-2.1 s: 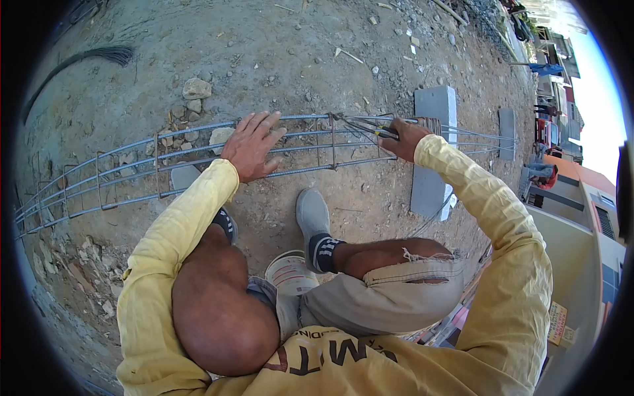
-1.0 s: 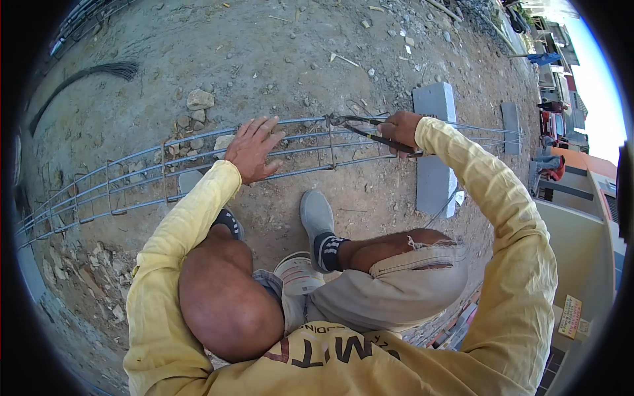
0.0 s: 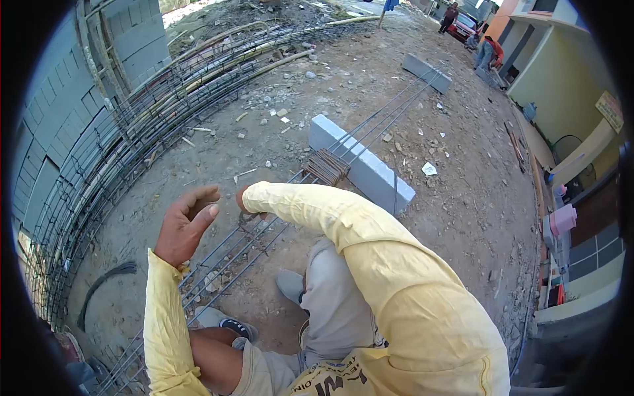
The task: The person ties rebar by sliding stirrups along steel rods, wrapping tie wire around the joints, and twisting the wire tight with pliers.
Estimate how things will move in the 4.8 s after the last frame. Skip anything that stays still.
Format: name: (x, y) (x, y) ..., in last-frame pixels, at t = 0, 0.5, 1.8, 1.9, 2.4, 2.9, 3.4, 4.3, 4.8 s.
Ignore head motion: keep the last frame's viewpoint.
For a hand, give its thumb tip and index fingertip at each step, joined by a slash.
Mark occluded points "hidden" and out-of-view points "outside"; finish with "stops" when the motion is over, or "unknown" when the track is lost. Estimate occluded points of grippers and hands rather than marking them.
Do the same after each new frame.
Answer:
steel pincer pliers: (248, 218) (246, 216) (372, 123) (375, 119) (396, 150) (381, 313) hidden hidden hidden
white plastic bucket: (306, 335) (306, 335) (306, 335) (306, 335) (313, 324) (319, 312) (326, 299) (365, 268) hidden
left hand: (216, 209)/(215, 190) (218, 234)/(204, 216) (172, 213)/(180, 221) (185, 216)/(191, 226) (302, 311)/(295, 308) (302, 339)/(291, 343) (325, 297)/(321, 324) (369, 262)/(369, 291) (357, 285)/(352, 294)
right hand: (254, 214)/(258, 212) (258, 207)/(264, 210) (370, 149)/(346, 155) (369, 147)/(343, 149) (386, 152)/(388, 141) (371, 315)/(377, 321) (408, 305)/(418, 312) (423, 227)/(428, 230) (407, 238)/(408, 240)

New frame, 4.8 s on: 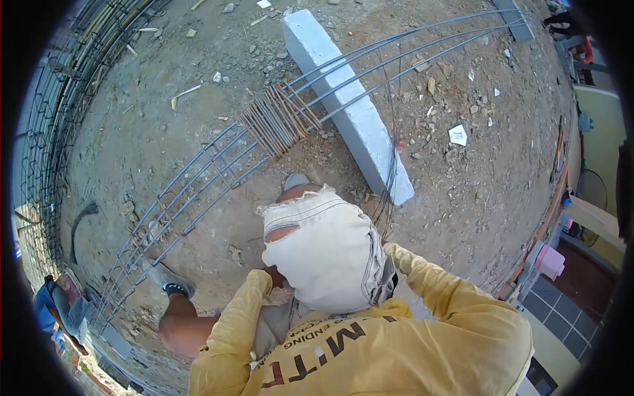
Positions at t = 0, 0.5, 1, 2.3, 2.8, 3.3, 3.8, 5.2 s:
steel pincer pliers: hidden (389, 213) (393, 202) (426, 216) (500, 163) (443, 135) (480, 120) (292, 176)
short piece of tie wire: hidden hidden (162, 259) (177, 216) (185, 208) (144, 235) (141, 288) (268, 255)
long strands of tie wire: (392, 163) (392, 163) (394, 169) (433, 194) (508, 131) (439, 94) (430, 87) (430, 87)
left hand: (290, 276)/(286, 276) (244, 239)/(246, 240) (146, 250)/(153, 238) (180, 213)/(182, 211) (185, 206)/(189, 206) (152, 239)/(158, 229) (128, 297)/(141, 266) (272, 271)/(286, 261)
right hand: (366, 258)/(369, 254) (382, 224)/(393, 214) (381, 213)/(382, 207) (416, 218)/(419, 221) (489, 166)/(495, 170) (440, 147)/(450, 134) (472, 123)/(480, 123) (255, 182)/(251, 173)

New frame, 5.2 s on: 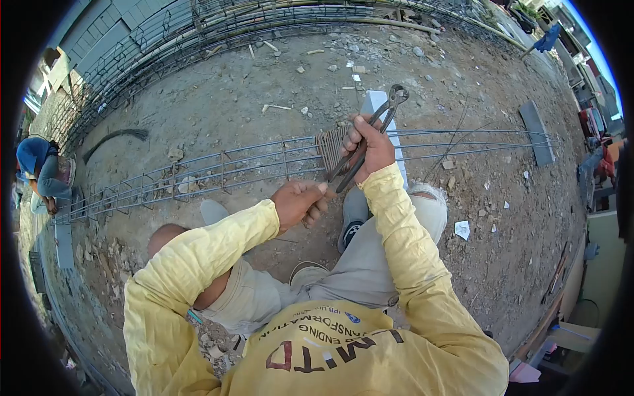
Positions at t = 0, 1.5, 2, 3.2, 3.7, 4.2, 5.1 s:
steel pincer pliers: (373, 127) (319, 182) (323, 171) (307, 202) (314, 189) (354, 126) (361, 128)
short piece of tie wire: (327, 180) (290, 182) (296, 170) (292, 188) hidden hidden hidden
left hand: (325, 188)/(330, 198) (291, 186)/(300, 192) (280, 175)/(292, 174) (290, 187)/(299, 194) (294, 191)/(298, 195) (286, 168)/(282, 171) (292, 153)/(293, 156)
right hand: (359, 120)/(357, 120) (332, 188)/(328, 175) (327, 183)/(329, 172) (311, 216)/(313, 193) (320, 202)/(324, 184) (351, 141)/(359, 136) (361, 140)/(373, 136)

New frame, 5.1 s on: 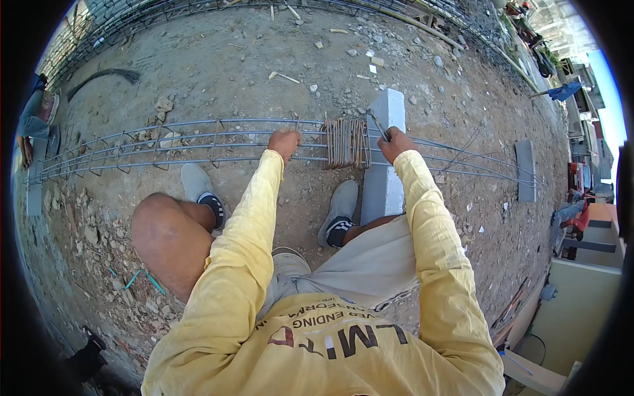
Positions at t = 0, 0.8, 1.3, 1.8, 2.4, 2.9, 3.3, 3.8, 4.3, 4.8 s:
steel pincer pliers: (380, 128) (348, 131) (347, 129) (346, 120) (397, 125) (431, 135) (432, 135) (334, 140) (369, 140) (432, 153)
short piece of tie wire: hidden (293, 113) (287, 110) (288, 104) (289, 102) (293, 99) (293, 110) (288, 123) (288, 121) (292, 116)
bunch of rusty stirrups: (347, 143) (343, 138) (343, 138) (354, 128) (386, 141) (419, 149) (422, 149) (417, 146) (417, 146) (425, 159)
single rusty stirrup: hidden hidden hidden hidden (335, 113) (335, 113) (335, 113) (320, 126) (354, 131) (407, 147)
left hand: (300, 134)/(299, 138) (300, 117)/(304, 131) (292, 117)/(298, 132) (294, 111)/(298, 127) (296, 106)/(298, 122) (299, 104)/(301, 121) (298, 115)/(299, 130) (294, 127)/(296, 142) (295, 125)/(297, 139) (297, 121)/(296, 135)
right hand: (378, 140)/(390, 139) (342, 139)/(362, 139) (340, 140)/(358, 139) (343, 136)/(361, 131) (394, 140)/(410, 136) (430, 147)/(441, 145) (426, 145)/(436, 149) (329, 147)/(338, 153) (364, 154)/(370, 156) (428, 162)/(431, 167)

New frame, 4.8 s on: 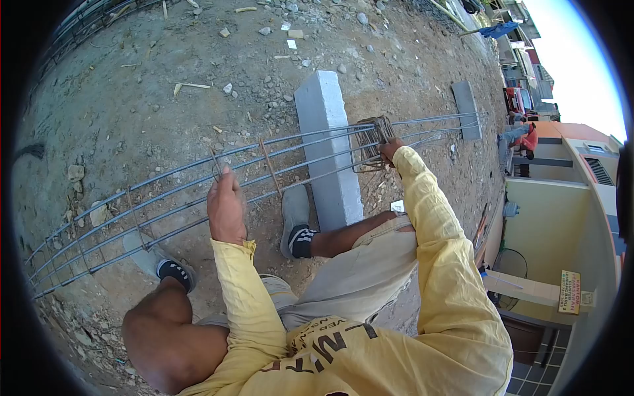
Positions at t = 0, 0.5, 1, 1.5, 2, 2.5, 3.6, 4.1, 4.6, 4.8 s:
steel pincer pliers: (381, 137) (381, 140) (363, 118) (266, 168) (320, 153) (322, 158) (346, 175) stops
short piece of tie wire: (217, 165) (219, 165) (218, 164) (224, 173) hidden hidden (260, 238) (250, 214) (248, 206) (250, 203)
single rusty stirrup: (270, 166) (270, 166) (270, 166) (266, 172) (316, 159) (319, 162) (340, 198) (326, 176) (319, 157) (319, 157)
left hand: (225, 169)/(231, 189) (227, 169)/(233, 187) (226, 171)/(239, 185) (232, 187)/(231, 185) (241, 188)/(240, 186) (240, 190)/(236, 188) (229, 220)/(239, 211) (252, 220)/(253, 219) (266, 212)/(258, 206) (270, 206)/(261, 200)
right hand: (379, 145)/(383, 150) (377, 148)/(383, 148) (359, 129)/(364, 129) (269, 183)/(280, 176) (321, 168)/(328, 167) (319, 170)/(325, 168) (278, 257)/(274, 245) (318, 206)/(316, 197) (299, 194)/(295, 190) (298, 189)/(293, 188)

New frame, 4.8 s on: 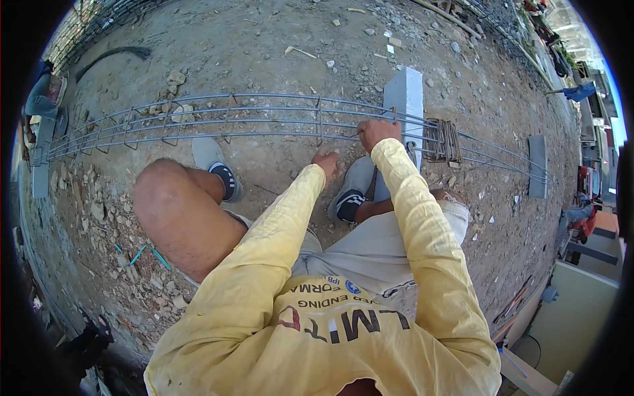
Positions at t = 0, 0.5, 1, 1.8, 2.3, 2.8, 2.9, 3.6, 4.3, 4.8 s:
left hand: (337, 151)/(331, 148) (334, 145)/(332, 146) (330, 149)/(328, 155) (324, 150)/(322, 157) (318, 138)/(319, 147) (316, 128)/(316, 134) (319, 132)/(317, 135) (311, 129)/(311, 137) (310, 133)/(307, 140) (310, 139)/(311, 142)
right hand: (367, 133)/(363, 134) (364, 126)/(362, 127) (339, 125)/(339, 125) (332, 141)/(329, 133) (331, 150)/(327, 143) (333, 152)/(329, 143) (333, 152)/(328, 143) (334, 155)/(328, 146) (330, 154)/(326, 145) (328, 152)/(327, 142)

